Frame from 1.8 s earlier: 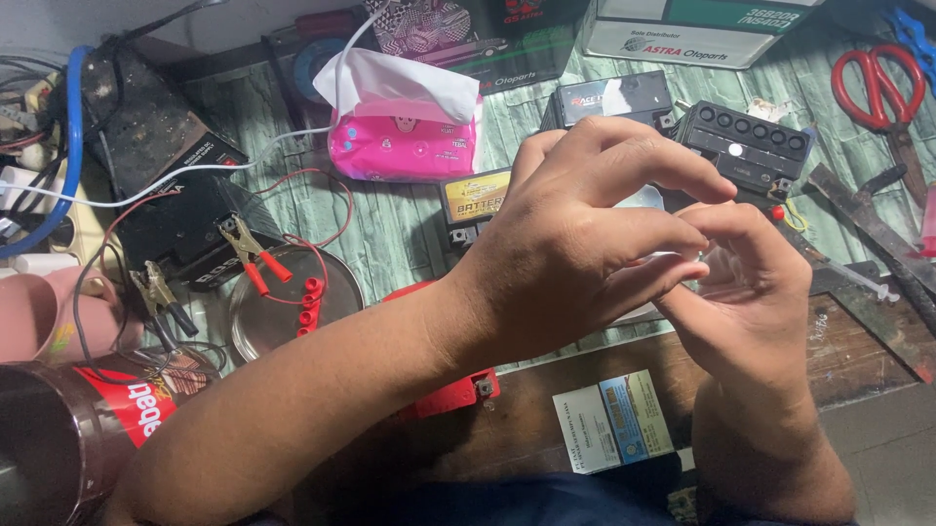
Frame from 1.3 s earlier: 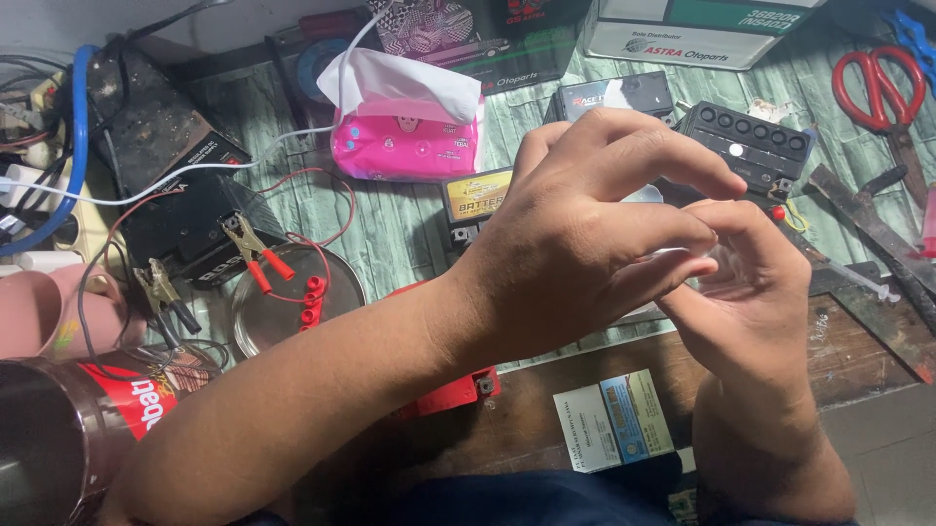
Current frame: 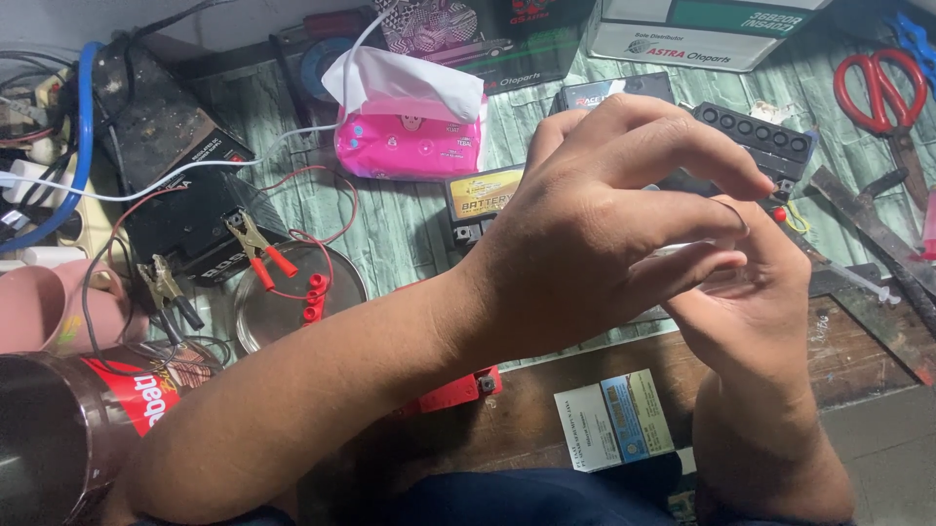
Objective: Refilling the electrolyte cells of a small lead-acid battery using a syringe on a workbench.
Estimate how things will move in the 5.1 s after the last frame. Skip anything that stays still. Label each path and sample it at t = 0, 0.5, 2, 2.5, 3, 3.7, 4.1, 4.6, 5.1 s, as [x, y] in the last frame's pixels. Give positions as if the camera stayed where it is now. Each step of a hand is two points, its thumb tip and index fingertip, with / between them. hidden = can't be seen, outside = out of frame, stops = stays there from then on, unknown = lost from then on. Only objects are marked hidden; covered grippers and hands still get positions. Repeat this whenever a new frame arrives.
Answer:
thin clear syringe with white plunger: [696, 247] [688, 246] hidden [558, 378] [532, 367] [525, 393] [535, 412] [521, 429] [495, 435]
small red lead-acid battery: [453, 390] [453, 390] [453, 390] [453, 390] [432, 370] [441, 370] [437, 380] [438, 381] [430, 383]
left hand: [739, 243]/[744, 239] [750, 241]/[747, 240] [355, 458]/[332, 316] [414, 454]/[371, 315] [427, 433]/[387, 314] [429, 418]/[387, 325] [433, 425]/[393, 334] [435, 420]/[395, 337] [426, 428]/[393, 338]

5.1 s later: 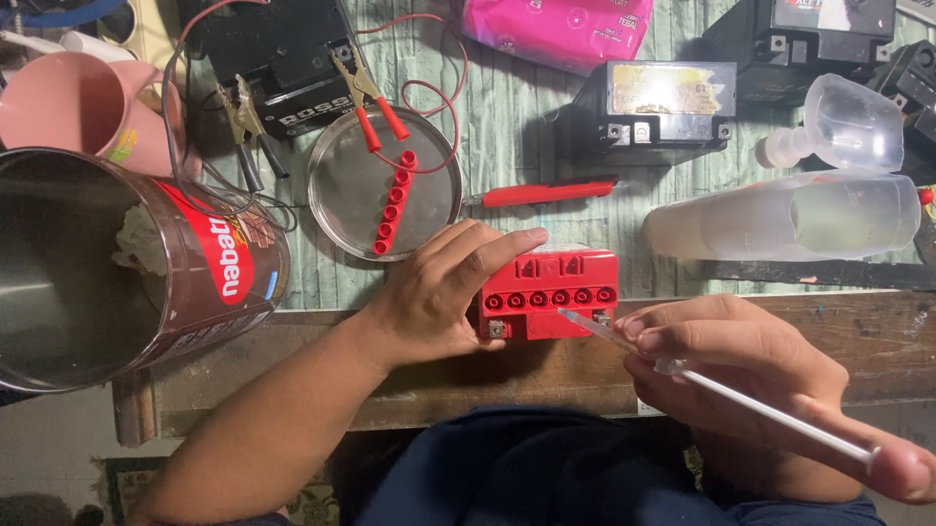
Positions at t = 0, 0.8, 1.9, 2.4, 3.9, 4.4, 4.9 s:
thin clear syringe with white plunger: [661, 361] [616, 315] [617, 307] [618, 313] [604, 292] [599, 298] [596, 301]
left hand: [539, 341]/[534, 234] [520, 328]/[523, 216] [519, 338]/[532, 205] [507, 343]/[530, 203] [518, 337]/[530, 204] stops
right hand: [625, 362]/[652, 348] [761, 344]/[622, 300] [606, 300]/[778, 341] [605, 298]/[815, 368] [652, 298]/[648, 293] [604, 311]/[748, 315] [605, 308]/[729, 325]

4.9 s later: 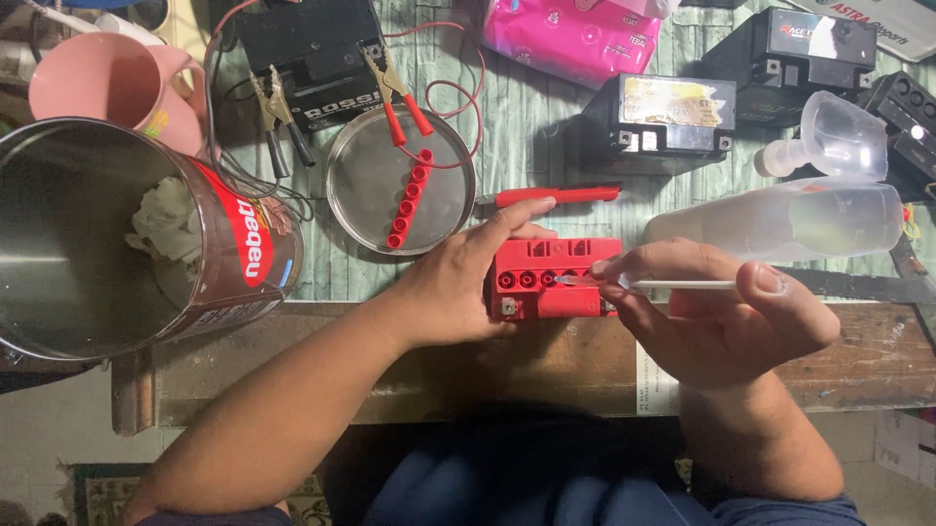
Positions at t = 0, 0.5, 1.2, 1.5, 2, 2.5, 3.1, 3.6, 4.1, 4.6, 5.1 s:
right hand: [621, 293]/[747, 294] [619, 292]/[737, 289] [622, 290]/[730, 283] [620, 294]/[726, 281] [623, 290]/[712, 274] [619, 289]/[699, 271] [620, 295]/[686, 276] [622, 293]/[683, 280] [622, 296]/[672, 282] [619, 296]/[665, 281] [616, 293]/[656, 284]

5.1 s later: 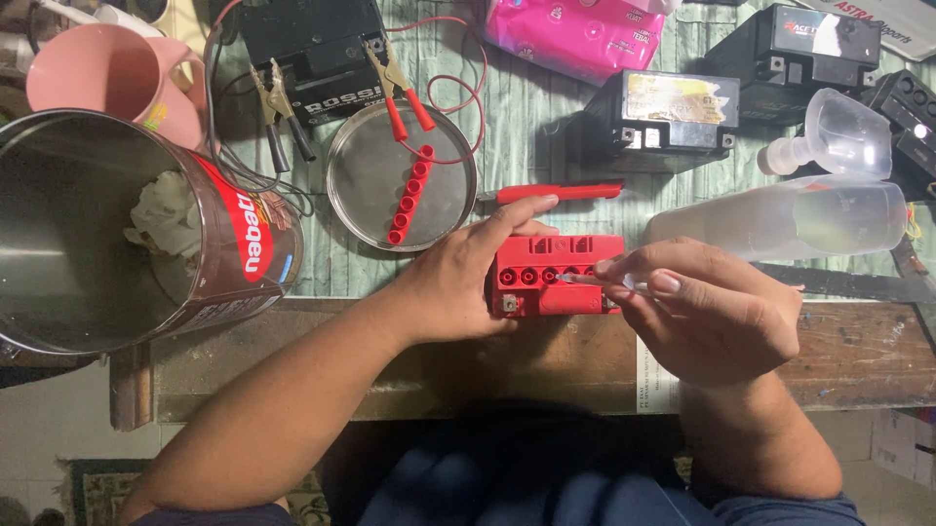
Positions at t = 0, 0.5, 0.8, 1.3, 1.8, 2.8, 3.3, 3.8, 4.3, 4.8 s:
thin clear syringe with white plunger: [614, 282] [607, 284] [606, 287] [779, 293] outside outside outside outside outside outside
small red lead-acid battery: [556, 276] [556, 276] [556, 276] [561, 275] [581, 286] stops
left hand: [530, 327]/[550, 200] [524, 328]/[550, 201] [522, 332]/[549, 201] [524, 336]/[555, 201] [601, 354]/[613, 229] outside outside outside outside outside
right hand: [621, 290]/[662, 280] [622, 297]/[642, 285] [626, 297]/[651, 287] [853, 313]/[859, 289] outside outside [912, 196]/outside [875, 218]/outside [889, 212]/outside [883, 205]/outside

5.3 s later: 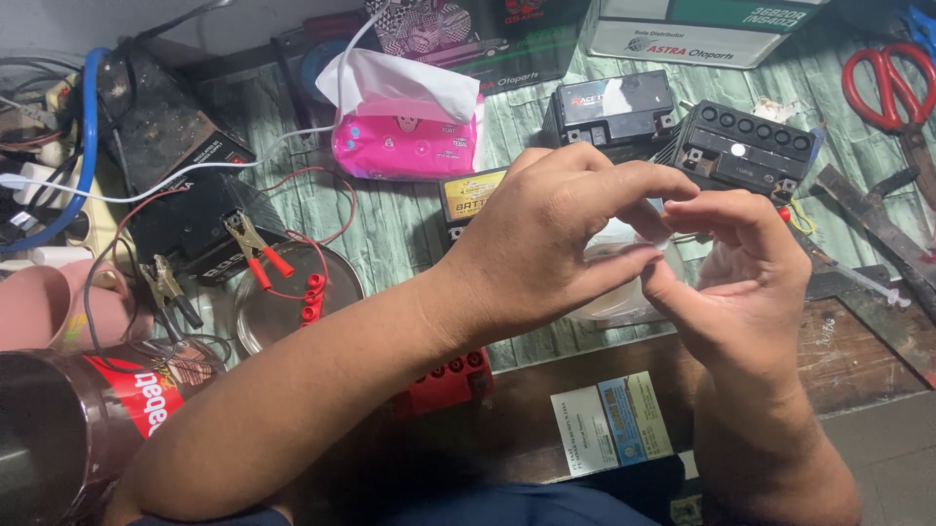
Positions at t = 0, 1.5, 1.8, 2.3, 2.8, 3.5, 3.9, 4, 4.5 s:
thin clear syringe with white plunger: [660, 245] [673, 241] [681, 241] [683, 238] [687, 237] [686, 229] [688, 225] stops
left hand: [652, 255]/[686, 202] [673, 246]/[704, 191] [675, 245]/[713, 191] [678, 240]/[717, 180] [682, 240]/[721, 180] [684, 233]/[723, 166] [688, 230]/[724, 160] [688, 230]/[724, 161] [692, 230]/[731, 153]

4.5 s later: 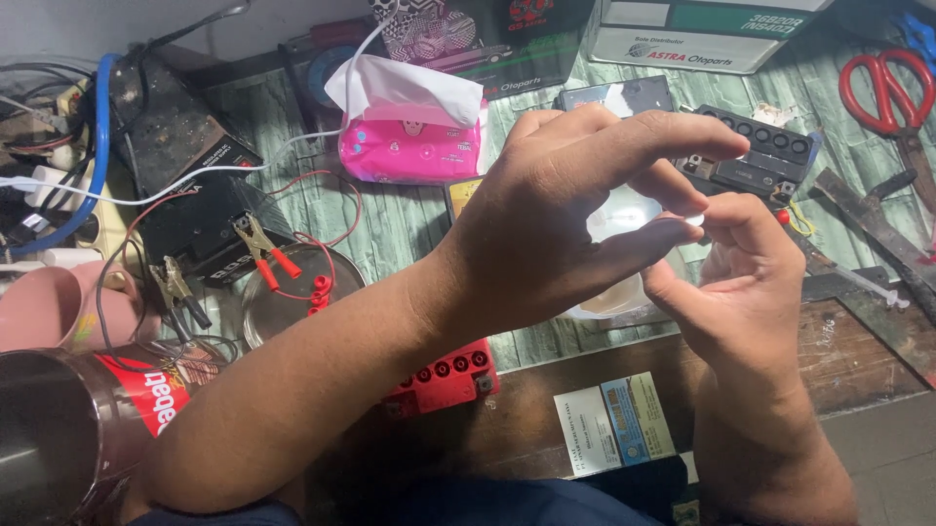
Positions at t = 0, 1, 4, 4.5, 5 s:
thin clear syringe with white plunger: [692, 221] [709, 220] [680, 337] [481, 380] [461, 382]
left hand: [691, 229]/[728, 155] [703, 222]/[750, 149] [305, 368]/[316, 361] [346, 343]/[362, 349] [355, 345]/[366, 345]
right hand: [648, 256]/[686, 222] [648, 266]/[682, 233] [673, 393]/[698, 319] [514, 365]/[547, 388] [495, 363]/[510, 378]

